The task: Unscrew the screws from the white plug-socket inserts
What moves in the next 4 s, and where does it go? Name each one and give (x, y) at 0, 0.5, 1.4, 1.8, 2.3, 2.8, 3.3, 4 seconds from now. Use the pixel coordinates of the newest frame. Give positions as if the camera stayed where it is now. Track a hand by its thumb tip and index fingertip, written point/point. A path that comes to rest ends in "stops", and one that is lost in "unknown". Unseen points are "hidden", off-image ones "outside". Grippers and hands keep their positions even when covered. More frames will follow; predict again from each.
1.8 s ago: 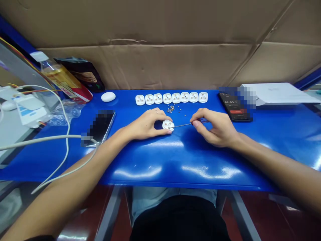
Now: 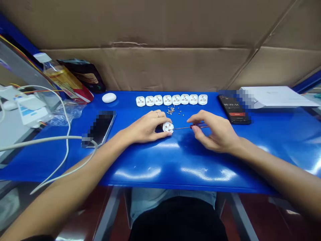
red-handled screwdriver: (191, 127) (190, 127) (190, 127) (190, 126) (189, 125) (190, 125) (190, 122) (190, 121)

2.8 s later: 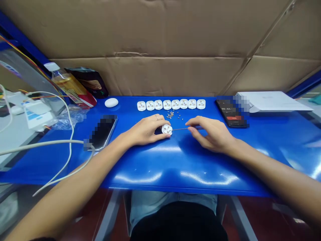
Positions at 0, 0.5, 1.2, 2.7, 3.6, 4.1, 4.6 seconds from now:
white plug-socket insert: (167, 129) (167, 129) (167, 128) (169, 130) (181, 132) (215, 103) (211, 103)
red-handled screwdriver: (189, 129) (189, 126) (189, 124) (194, 113) hidden hidden hidden
left hand: (170, 136)/(171, 128) (170, 135)/(172, 127) (171, 135)/(173, 125) (174, 124)/(178, 117) (173, 141)/(182, 117) (171, 138)/(175, 129) (172, 137)/(175, 129)
right hand: (190, 130)/(186, 128) (193, 128)/(190, 125) (192, 127)/(189, 124) (198, 112)/(195, 111) (178, 140)/(177, 130) (209, 106)/(218, 101) (209, 109)/(210, 101)

